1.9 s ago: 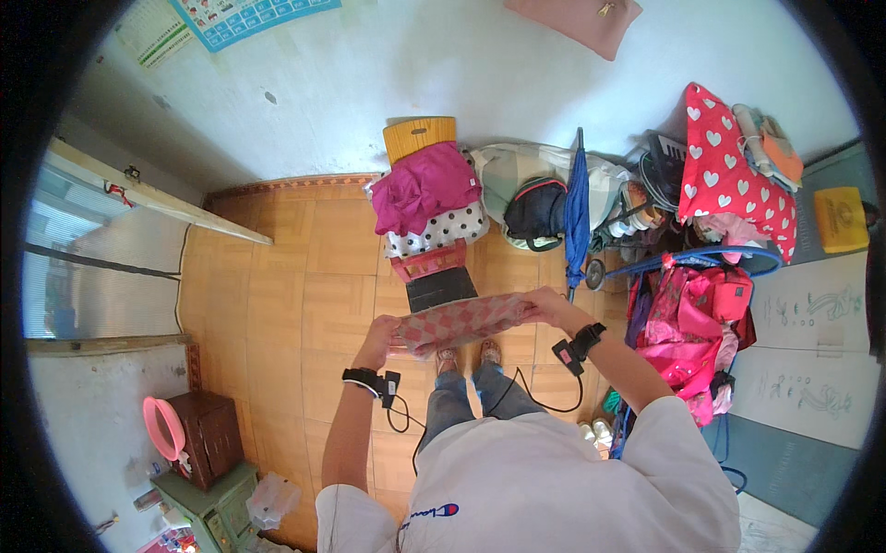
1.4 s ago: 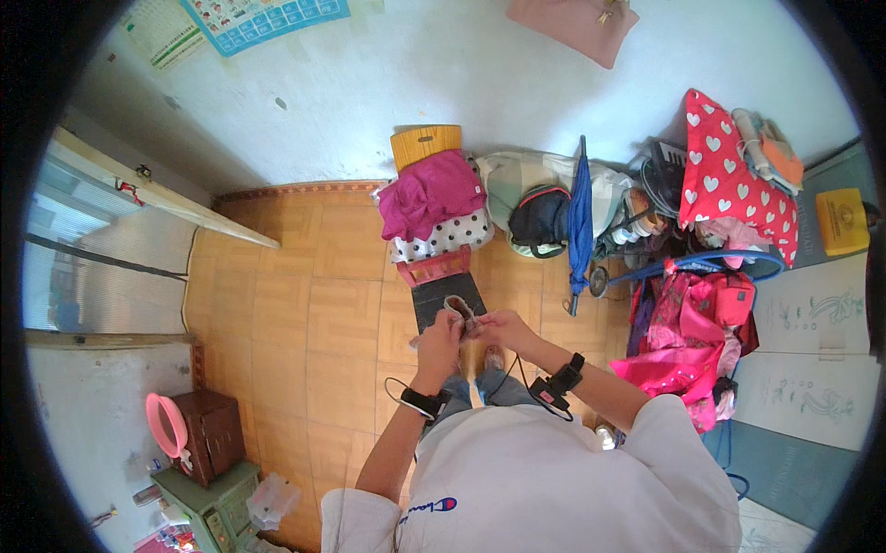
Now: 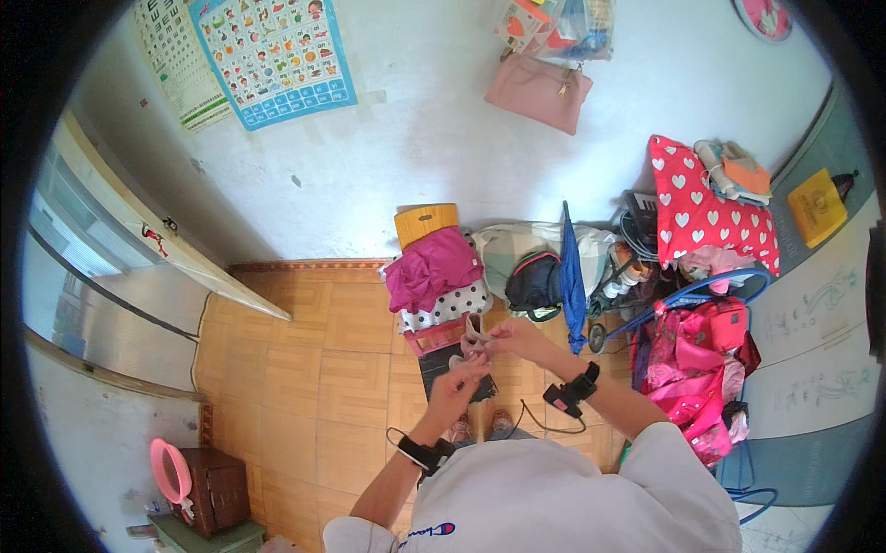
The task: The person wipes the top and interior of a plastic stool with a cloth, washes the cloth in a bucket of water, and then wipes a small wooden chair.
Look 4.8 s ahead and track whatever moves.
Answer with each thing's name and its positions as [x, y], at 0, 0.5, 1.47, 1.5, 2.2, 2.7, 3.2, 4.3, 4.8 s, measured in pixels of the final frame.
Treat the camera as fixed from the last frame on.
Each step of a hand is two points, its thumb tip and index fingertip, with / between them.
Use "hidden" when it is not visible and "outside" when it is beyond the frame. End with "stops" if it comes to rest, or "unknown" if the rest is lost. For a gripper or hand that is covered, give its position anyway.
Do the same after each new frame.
pink and grey checkered cloth: [475, 339] [501, 337] [489, 307] [489, 306] [488, 349] [474, 345] [479, 346] [459, 379] [454, 390]
left hand: [472, 380]/[479, 362] [477, 347]/[472, 328] [449, 306]/[445, 292] [447, 304]/[443, 287] [432, 333]/[464, 312] [435, 331]/[462, 311] [446, 336]/[459, 331] [428, 389]/[429, 383] [436, 403]/[436, 406]
right hand: [490, 342]/[489, 337] [527, 312]/[522, 300] [544, 266]/[540, 256] [544, 262]/[540, 252] [524, 251]/[509, 280] [509, 309]/[480, 321] [508, 315]/[508, 315] [491, 377]/[492, 368] [481, 389]/[482, 387]

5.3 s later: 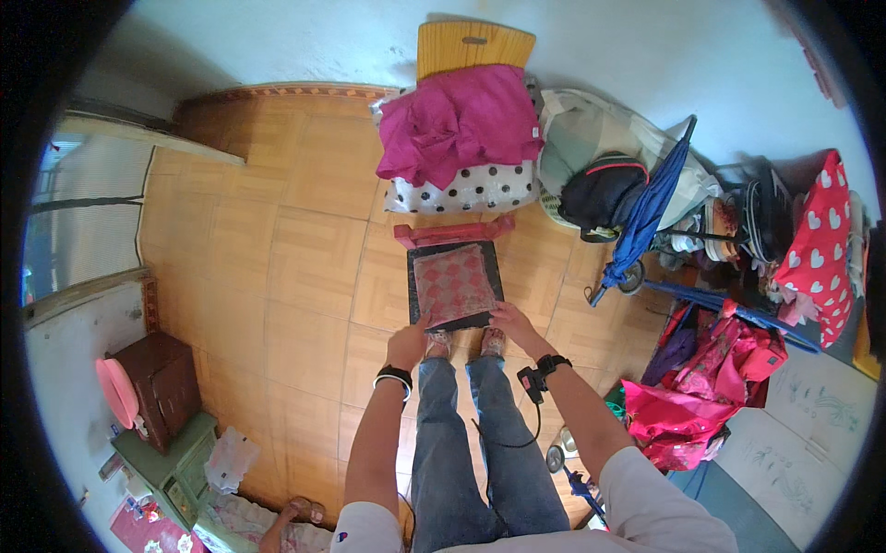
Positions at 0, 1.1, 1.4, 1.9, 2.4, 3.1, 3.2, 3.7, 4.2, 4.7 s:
pink and grey checkered cloth: [454, 285] [451, 286] [451, 286] [446, 284] [446, 283] [422, 290] [433, 298] [423, 291] [436, 333] [473, 331]
left hand: [428, 339]/[428, 323] [416, 318]/[389, 308] [480, 296]/[453, 277] [465, 291]/[450, 264] [466, 282]/[459, 259] [424, 276]/[411, 261] [440, 290]/[431, 272] [420, 281]/[412, 261] [447, 339]/[442, 318] [498, 329]/[491, 306]
right hand: [491, 323]/[493, 309] [504, 301]/[502, 286] [495, 253]/[508, 233] [483, 223]/[485, 215] [479, 222]/[478, 214] [478, 218]/[478, 213] [483, 218]/[484, 213] [482, 211]/[482, 207] [483, 210]/[482, 207] [480, 228]/[477, 212]

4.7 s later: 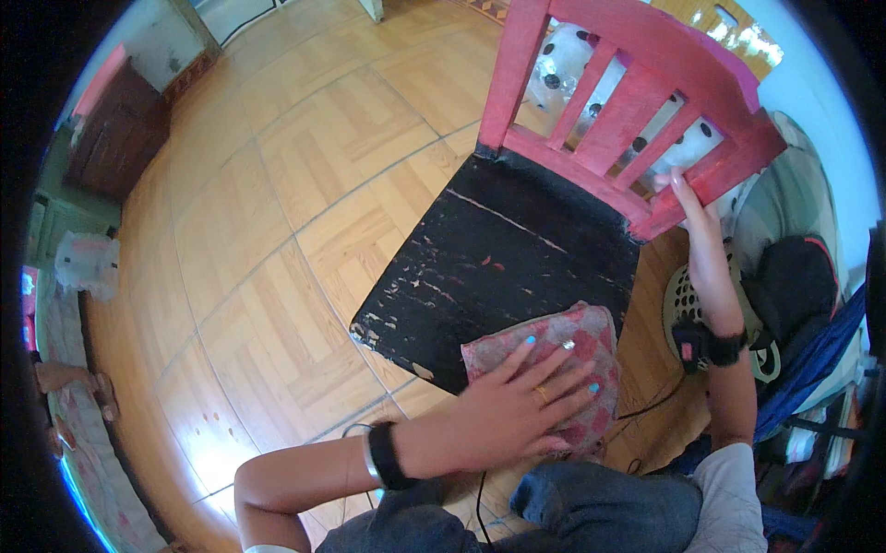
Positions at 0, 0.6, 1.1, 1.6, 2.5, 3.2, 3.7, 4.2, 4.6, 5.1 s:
pink and grey checkered cloth: [547, 380] [554, 364] [607, 284] [577, 258] [537, 206] [574, 218] [541, 220] [528, 280] [578, 247] [562, 308]
left hand: [556, 433]/[581, 374] [454, 314]/[435, 246] stops
right hand: [679, 193]/[674, 180] [526, 442]/[493, 392] [571, 357]/[572, 268] [546, 289]/[547, 222] [495, 232]/[527, 163] [540, 230]/[562, 168] [492, 266]/[503, 196] [504, 331]/[505, 258] [556, 272]/[580, 207] [529, 389]/[532, 318]

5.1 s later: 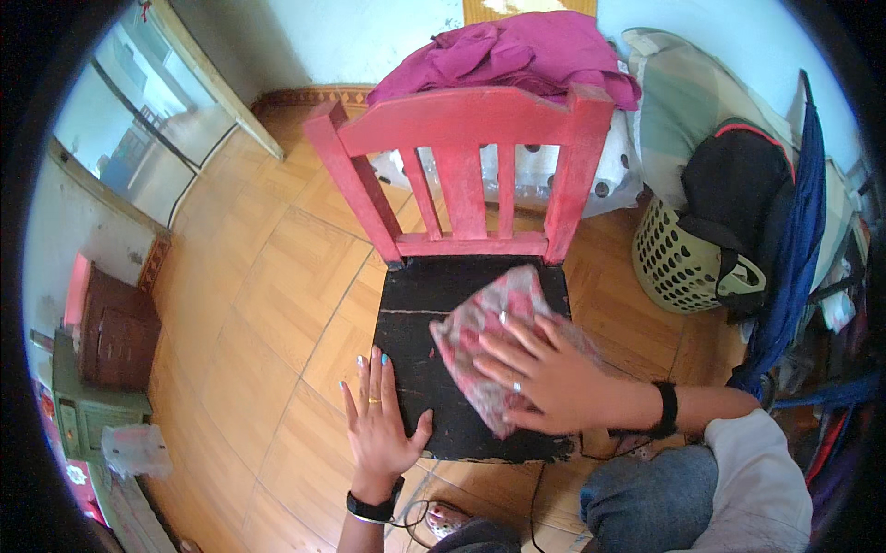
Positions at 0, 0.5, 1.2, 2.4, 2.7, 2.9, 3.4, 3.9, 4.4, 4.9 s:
pink and grey checkered cloth: [509, 350] [510, 376] [489, 388] [394, 161] [390, 162] [384, 165] [319, 184] [235, 138] [189, 305] [240, 197]
left hand: [427, 407]/[384, 356] [509, 437]/[487, 365] [508, 460]/[535, 414] [470, 145]/[400, 93] [441, 147]/[388, 95] [418, 148]/[377, 106] [299, 163]/[279, 163] [137, 176]/[178, 145] [238, 306]/[207, 289] [205, 181]/[208, 185]
right hand: [512, 426]/[482, 373] [576, 325]/[576, 284] [597, 104]/[580, 143] [467, 130]/[434, 135] [456, 140]/[428, 146] [453, 137]/[425, 144] [437, 158]/[442, 191] [434, 153]/[445, 193] [442, 152]/[446, 186] [454, 140]/[455, 184]

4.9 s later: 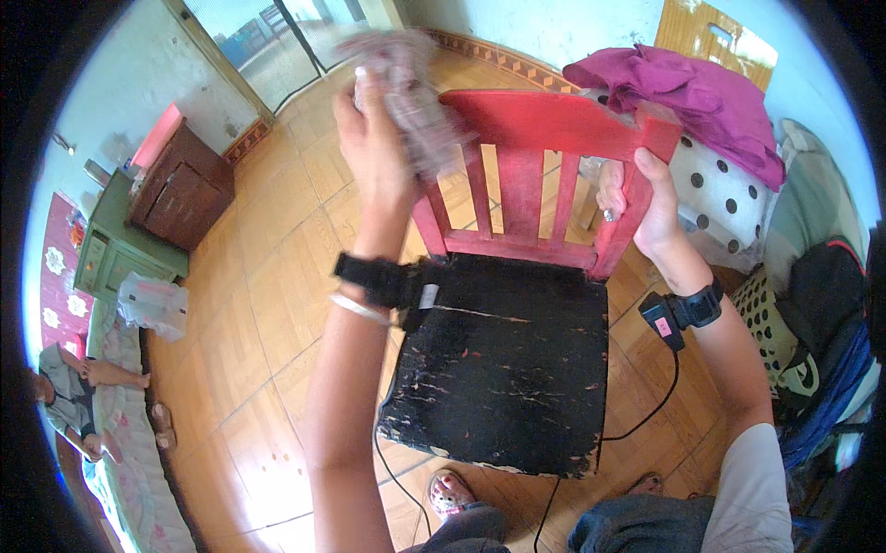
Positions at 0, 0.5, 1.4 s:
left hand: [387, 65]/[374, 75] [456, 122]/[379, 75] [344, 98]/[359, 78]

